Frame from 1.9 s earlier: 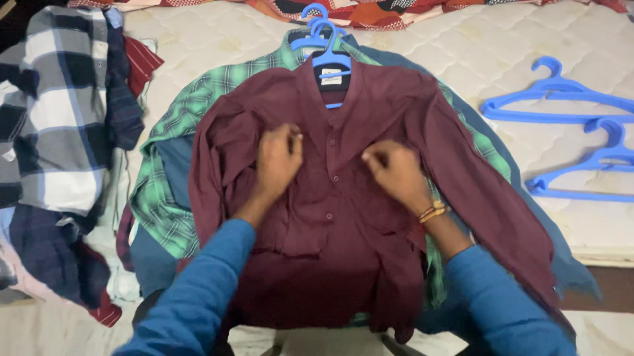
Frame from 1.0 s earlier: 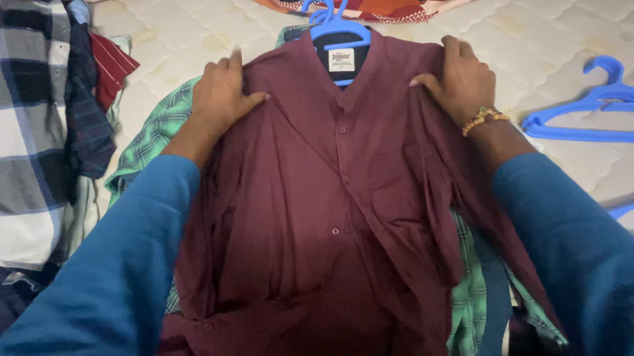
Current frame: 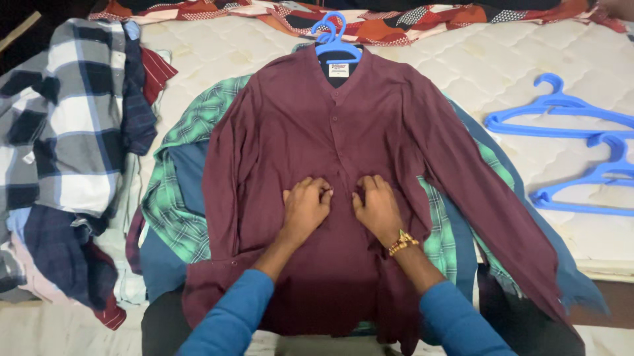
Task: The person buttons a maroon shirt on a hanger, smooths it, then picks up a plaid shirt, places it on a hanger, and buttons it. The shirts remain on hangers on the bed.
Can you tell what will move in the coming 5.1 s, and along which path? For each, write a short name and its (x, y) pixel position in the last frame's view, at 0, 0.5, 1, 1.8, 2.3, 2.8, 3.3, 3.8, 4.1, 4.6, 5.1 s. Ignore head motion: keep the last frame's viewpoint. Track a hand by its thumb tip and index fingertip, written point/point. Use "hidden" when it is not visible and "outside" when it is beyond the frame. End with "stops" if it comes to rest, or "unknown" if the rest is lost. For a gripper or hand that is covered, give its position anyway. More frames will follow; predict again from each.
maroon shirt: (335, 178) (334, 186) (334, 182) (335, 183) (336, 185) (334, 186) (332, 187) (332, 190) (335, 195) (335, 190) (336, 189)
left hand: (329, 191)/(326, 188) (338, 191)/(335, 190) (340, 190)/(339, 190) (338, 194)/(341, 192) (338, 197)/(342, 196) (340, 193)/(342, 197) (341, 194)/(339, 190) (321, 234)/(315, 228) (348, 241)/(342, 233) (349, 231)/(347, 227) (346, 228)/(347, 225)
right hand: (355, 194)/(360, 184) (357, 183)/(353, 189) (352, 189)/(347, 187) (354, 193)/(346, 190) (346, 196)/(347, 193) (350, 196)/(346, 195) (349, 192)/(344, 191) (371, 229)/(376, 218) (365, 226)/(372, 224) (361, 229)/(362, 225) (355, 230)/(356, 232)

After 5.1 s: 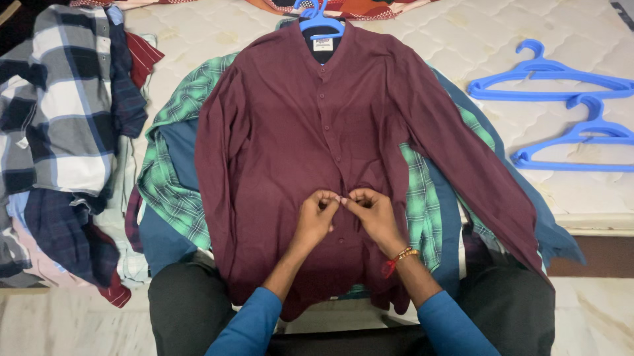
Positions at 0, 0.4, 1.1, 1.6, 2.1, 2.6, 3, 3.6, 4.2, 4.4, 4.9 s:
maroon shirt: (325, 163) (324, 164) (324, 164) (321, 167) (323, 167) (323, 160) (325, 144) stops
left hand: (336, 200)/(337, 197) (338, 200)/(339, 198) (338, 197)/(338, 200) (332, 200)/(333, 204) (310, 196)/(300, 180) (271, 161)/(271, 161) (259, 99)/(251, 102) (321, 146)/(315, 146) (324, 152)/(326, 152) (323, 155)/(325, 154) (325, 157)/(327, 154)
right hand: (345, 201)/(346, 203) (345, 202)/(343, 201) (342, 204)/(344, 202) (341, 206)/(340, 205) (375, 183)/(367, 173) (381, 163)/(383, 158) (356, 101)/(359, 97) (347, 142)/(347, 137) (336, 153)/(334, 150) (337, 156)/(336, 150) (333, 158)/(330, 152)

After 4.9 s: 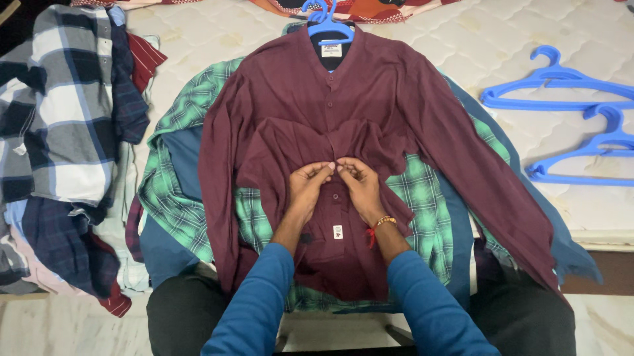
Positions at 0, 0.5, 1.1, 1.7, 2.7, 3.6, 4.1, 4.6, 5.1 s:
maroon shirt: (329, 158) (328, 159) (329, 161) (329, 162) (328, 172) stops
left hand: (331, 168)/(333, 164) (331, 169)/(333, 165) (332, 166)/(333, 169) (330, 172)/(329, 172) (312, 201)/(308, 192) (333, 196)/(331, 190) (332, 198)/(322, 188) (330, 199)/(319, 186) (327, 195)/(315, 190)
right hand: (340, 168)/(336, 162) (342, 170)/(338, 166) (336, 173)/(335, 170) (340, 174)/(336, 172) (371, 214)/(369, 195) (341, 197)/(341, 195) (347, 194)/(339, 192) (338, 201)/(337, 198) (334, 202)/(335, 199)

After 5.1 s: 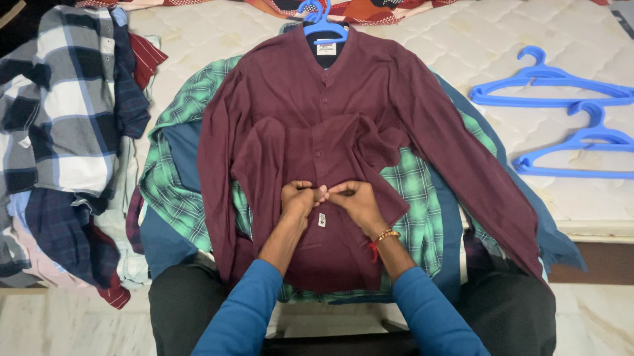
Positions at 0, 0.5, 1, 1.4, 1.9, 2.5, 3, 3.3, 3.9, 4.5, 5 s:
maroon shirt: (322, 161) (318, 160) (326, 164) (324, 164) (338, 183) (326, 181) (325, 177) (327, 179) (327, 179) (329, 167) (327, 156)
left hand: (322, 188)/(311, 183) (321, 191)/(317, 179) (295, 200)/(286, 183) (257, 196)/(248, 199) (216, 265)/(211, 269) (237, 195)/(209, 188) (218, 196)/(208, 191) (233, 175)/(211, 171) (260, 174)/(224, 114) (244, 104)/(228, 79) (276, 96)/(258, 55)
right hand: (329, 194)/(330, 192) (334, 190)/(327, 193) (371, 196)/(360, 186) (394, 200)/(400, 196) (485, 246)/(489, 244) (409, 187)/(429, 177) (431, 183)/(450, 182) (435, 194)/(458, 186) (388, 193)/(419, 121) (400, 105)/(420, 89) (362, 71)/(373, 33)

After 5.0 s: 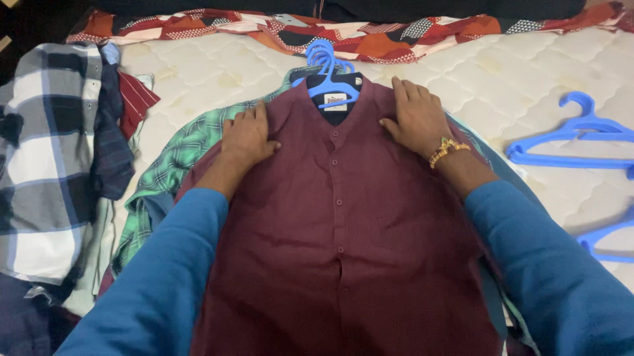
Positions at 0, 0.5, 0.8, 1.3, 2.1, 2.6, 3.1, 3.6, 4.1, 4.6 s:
maroon shirt: (339, 227) (339, 234) (340, 252) (347, 293) (347, 299) (346, 284) (358, 314) (334, 240) (331, 204) (317, 196)
blue plastic hanger: (332, 88) (335, 98) (354, 122) (400, 167) (387, 175) (349, 158) (387, 293) (360, 69) (343, 38) (321, 45)
left hand: (278, 148)/(258, 101) (259, 149)/(247, 127) (245, 159)/(239, 138) (221, 206)/(225, 180) (257, 209)/(239, 193) (225, 224)/(225, 215) (179, 323)/(191, 262) (180, 131)/(186, 120) (229, 105)/(206, 72) (227, 99)/(209, 81)
right hand: (382, 123)/(397, 79) (390, 128)/(404, 117) (397, 153)/(412, 124) (406, 132)/(407, 123) (406, 134)/(405, 106) (471, 205)/(460, 200) outside/(526, 288) (530, 134)/(509, 88) (456, 85)/(466, 58) (408, 82)/(424, 77)

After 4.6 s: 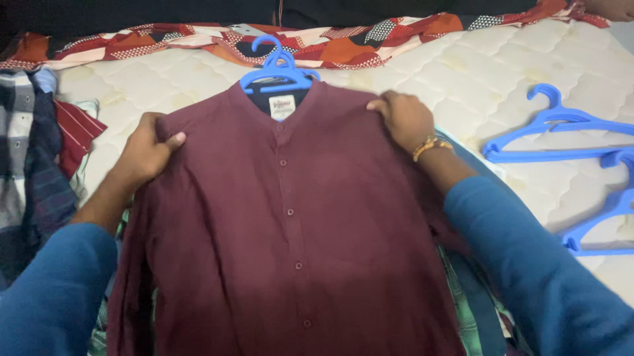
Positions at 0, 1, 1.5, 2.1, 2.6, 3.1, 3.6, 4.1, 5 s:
maroon shirt: (292, 222) (297, 227) (297, 227) (297, 227) (305, 230) (304, 238) (307, 245) (306, 242) (308, 258)
blue plastic hanger: (275, 73) (289, 80) stops
left hand: (181, 135)/(160, 117) (216, 146)/(182, 97) (215, 168)/(192, 120) (175, 262)/(119, 221) (114, 292)/(112, 295) outside outside outside (228, 340)/(224, 317)
right hand: (369, 104)/(385, 98) (357, 127)/(371, 78) (366, 148)/(372, 104) (404, 237)/(426, 173) (475, 292)/(500, 237) (484, 297)/(500, 237) (481, 292)/(499, 237) (522, 265)/(547, 242) outside

